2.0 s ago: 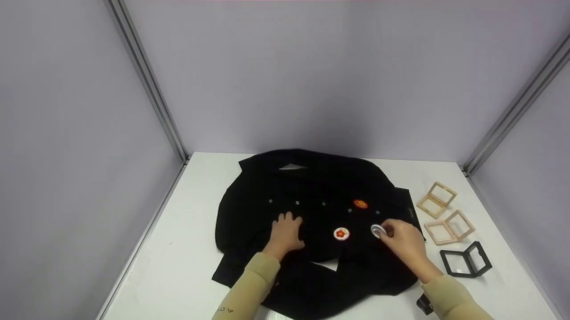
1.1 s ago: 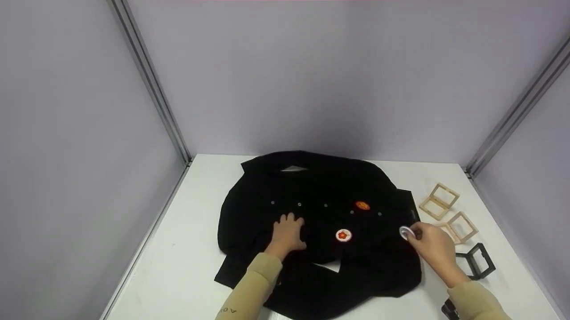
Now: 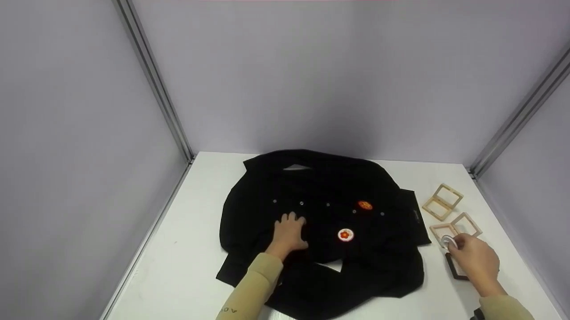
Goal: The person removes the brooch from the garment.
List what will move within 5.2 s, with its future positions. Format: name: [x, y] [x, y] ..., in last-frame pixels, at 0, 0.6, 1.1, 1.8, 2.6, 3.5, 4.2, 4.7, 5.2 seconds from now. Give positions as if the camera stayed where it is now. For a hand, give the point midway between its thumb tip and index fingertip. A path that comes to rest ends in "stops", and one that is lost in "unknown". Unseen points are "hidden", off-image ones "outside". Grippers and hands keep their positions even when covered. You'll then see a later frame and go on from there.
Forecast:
round purple and yellow brooch: [449, 242] [458, 250] [458, 253] hidden hidden [458, 260] stops
right hand: [451, 244] [457, 254] [460, 257] [459, 260] [457, 263] stops

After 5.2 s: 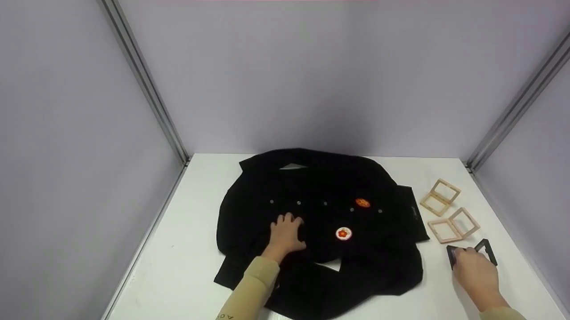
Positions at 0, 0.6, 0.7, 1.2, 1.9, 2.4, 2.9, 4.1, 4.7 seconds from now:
right hand: [459, 260] [459, 259] [459, 257] [450, 249] [429, 241] [403, 230] [382, 222] [355, 219] [343, 225]

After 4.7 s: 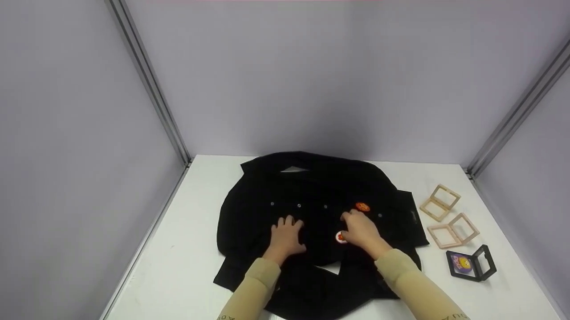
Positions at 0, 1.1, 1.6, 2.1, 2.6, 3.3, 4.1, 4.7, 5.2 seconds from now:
round white brooch with red flower: [343, 237] [341, 237] [341, 237] [341, 235] [340, 234] [339, 229] stops
right hand: [343, 228] [337, 237] [340, 240] [340, 239] [341, 237] [339, 233] [337, 229] stops

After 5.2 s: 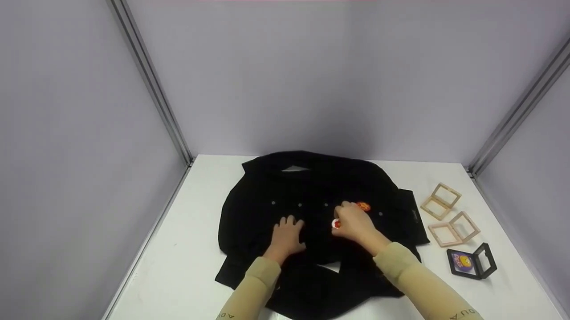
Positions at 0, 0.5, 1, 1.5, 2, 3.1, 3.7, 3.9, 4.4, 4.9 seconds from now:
left hand: [302, 234] [302, 233] [306, 225] [311, 225] [324, 224] [331, 226] stops

